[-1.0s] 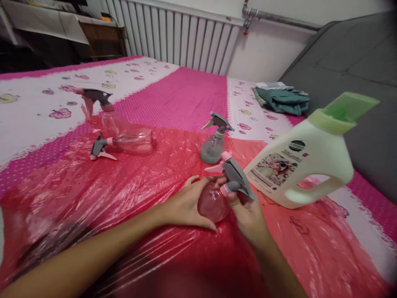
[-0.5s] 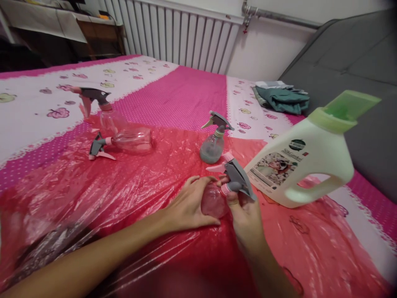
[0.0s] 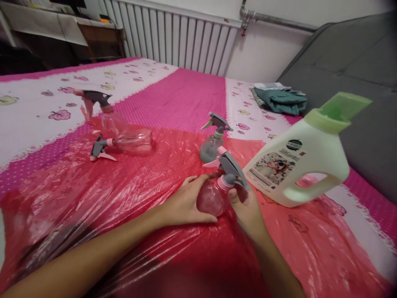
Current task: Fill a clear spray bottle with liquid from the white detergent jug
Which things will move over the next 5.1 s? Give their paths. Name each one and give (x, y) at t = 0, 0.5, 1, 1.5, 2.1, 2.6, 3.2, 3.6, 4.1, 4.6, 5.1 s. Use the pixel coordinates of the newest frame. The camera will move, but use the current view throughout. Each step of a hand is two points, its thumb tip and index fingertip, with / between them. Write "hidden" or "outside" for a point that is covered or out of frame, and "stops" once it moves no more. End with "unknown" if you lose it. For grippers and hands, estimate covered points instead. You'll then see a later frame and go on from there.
small pink spray bottle: (214, 197) (168, 147) (173, 145) (168, 147) (173, 140) stops
clear spray bottle body: (135, 141) (135, 141) (135, 141) (135, 141) (135, 141) (136, 142) (126, 136) (207, 192) (222, 192) (205, 218) (206, 199)
grey and pink spray head with tube: (99, 148) (99, 148) (99, 148) (99, 148) (99, 148) (95, 151) (61, 145) (159, 155) (219, 141) (198, 160) (194, 163)
left hand: (220, 224)/(218, 178) (185, 161)/(165, 139) (182, 154)/(170, 132) (171, 160)/(166, 133) (143, 148)/(136, 127) (132, 151)/(133, 132) (115, 143)/(113, 122) (188, 178)/(207, 173) (194, 171)/(198, 162) (197, 176)/(207, 174) (203, 177)/(208, 168)
right hand: (226, 186)/(218, 178) (223, 184)/(217, 183) (218, 187)/(216, 174) (211, 193)/(207, 181) (210, 190)/(208, 190) (213, 190)/(208, 187) (213, 190)/(206, 187) (200, 204)/(214, 167) (209, 193)/(220, 167) (207, 229)/(194, 181) (189, 209)/(202, 172)

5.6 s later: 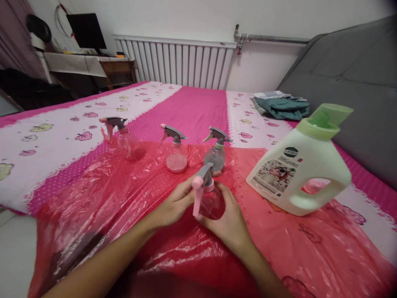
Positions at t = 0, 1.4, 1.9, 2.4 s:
clear spray bottle body: (211, 204) (223, 196) (222, 196) (219, 191)
grey and pink spray head with tube: (204, 176) (119, 123) (159, 179) (168, 184)
left hand: (208, 189)/(216, 183) (150, 138)/(150, 131) (153, 175)/(156, 173) (162, 176)/(167, 171)
right hand: (197, 211)/(210, 183) (211, 199)/(229, 183) (212, 199)/(227, 183) (208, 199)/(225, 176)

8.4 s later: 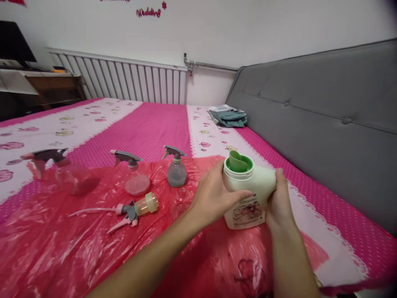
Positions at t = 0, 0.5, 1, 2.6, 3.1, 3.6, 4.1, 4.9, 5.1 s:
clear spray bottle body: (182, 204) (182, 206) (184, 211) (183, 219) stops
white detergent jug: (248, 195) (255, 185) (243, 184) hidden hidden (240, 180) stops
left hand: (253, 195)/(240, 167) (185, 211)/(175, 184) (184, 217)/(181, 193) (184, 230)/(180, 202) (185, 232)/(182, 203) stops
right hand: (277, 167)/(249, 168) (270, 159)/(257, 156) (248, 164)/(242, 160) unknown

